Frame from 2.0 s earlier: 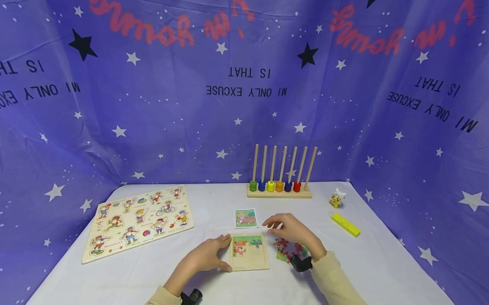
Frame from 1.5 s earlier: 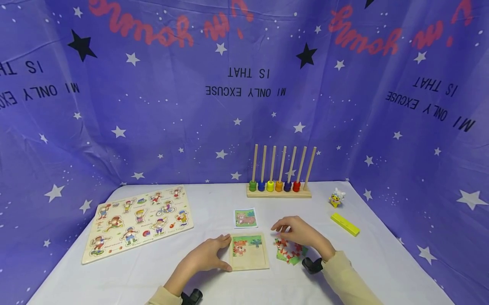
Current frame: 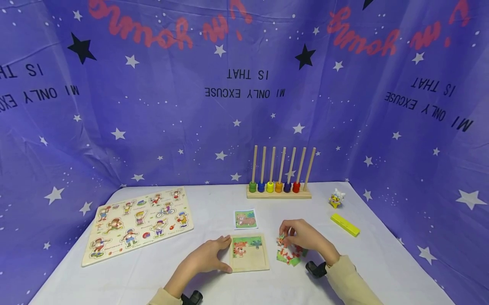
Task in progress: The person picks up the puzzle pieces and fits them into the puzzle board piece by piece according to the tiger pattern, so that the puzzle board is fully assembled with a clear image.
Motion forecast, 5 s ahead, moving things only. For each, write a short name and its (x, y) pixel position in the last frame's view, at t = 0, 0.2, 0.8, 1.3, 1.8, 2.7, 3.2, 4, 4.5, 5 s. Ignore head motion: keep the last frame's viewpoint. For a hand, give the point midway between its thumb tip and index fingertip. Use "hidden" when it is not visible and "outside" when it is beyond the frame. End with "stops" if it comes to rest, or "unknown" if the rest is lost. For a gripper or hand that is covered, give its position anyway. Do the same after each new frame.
orange tiger jigsaw piece: (282, 241) (282, 239) (272, 237) (260, 241) (253, 247) (247, 250) stops
right hand: (282, 240) (282, 238) (268, 235) (255, 238) (247, 244) (243, 247) (243, 249) (243, 255) stops

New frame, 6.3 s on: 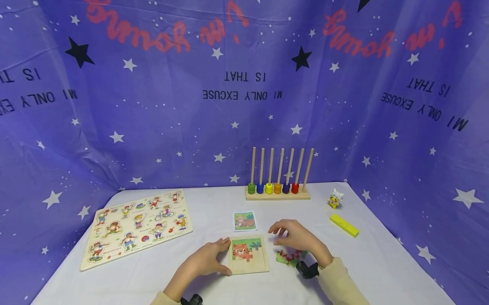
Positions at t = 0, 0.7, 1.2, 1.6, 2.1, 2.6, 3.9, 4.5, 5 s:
orange and teal jigsaw piece: hidden (296, 241) (297, 241) (296, 240) (291, 234) (279, 237) (258, 251) stops
right hand: (271, 239) (295, 239) (299, 242) (299, 241) (292, 233) (279, 235) (256, 249) (255, 252) (255, 253)

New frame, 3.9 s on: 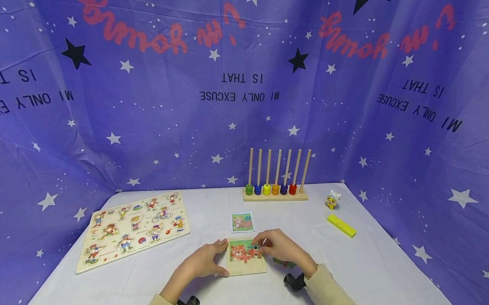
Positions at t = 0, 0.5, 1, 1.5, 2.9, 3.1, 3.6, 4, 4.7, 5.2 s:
green corner jigsaw piece: (279, 258) (279, 258) (279, 258) (279, 258) (279, 258) (279, 258) (278, 258) (277, 257) (275, 256) (270, 250)
right hand: (254, 250) (252, 253) (252, 254) (253, 255) (272, 253) (274, 256) (275, 260) (276, 260) (273, 257) (267, 250)

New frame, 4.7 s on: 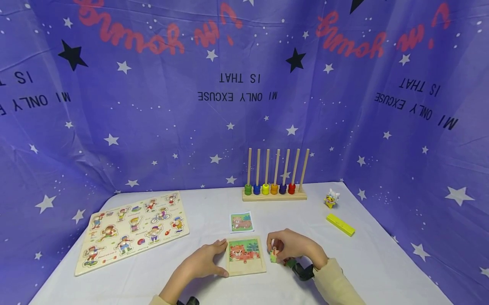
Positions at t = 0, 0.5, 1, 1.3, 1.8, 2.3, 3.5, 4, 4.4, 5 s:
green corner jigsaw piece: (274, 255) (269, 250) (261, 250) (255, 252) (247, 261) (238, 263) (235, 265) stops
right hand: (272, 257) (266, 250) (257, 250) (251, 253) (243, 258) (234, 261) stops

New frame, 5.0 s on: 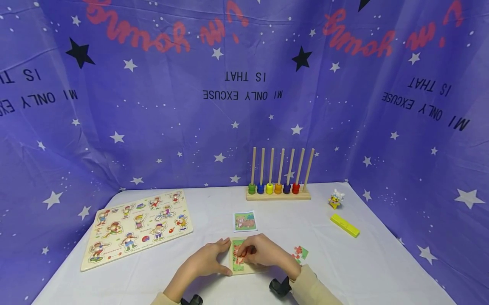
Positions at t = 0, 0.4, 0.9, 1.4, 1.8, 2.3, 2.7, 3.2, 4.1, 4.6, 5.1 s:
right hand: (239, 260) (239, 260) (239, 260) (239, 260) (239, 260) (239, 262) (242, 262) (258, 254) (289, 264) (292, 263) (285, 257)

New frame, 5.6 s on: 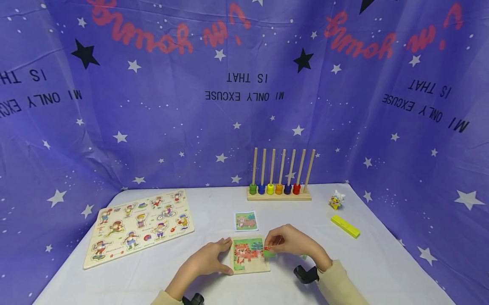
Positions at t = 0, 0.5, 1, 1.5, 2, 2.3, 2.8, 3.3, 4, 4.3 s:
green and orange edge jigsaw piece: (269, 252) (257, 258) (251, 262) stops
right hand: (266, 252) (254, 256) (249, 259) (247, 260) (247, 262) (247, 262) (248, 264) (249, 264) (266, 254) (284, 250)

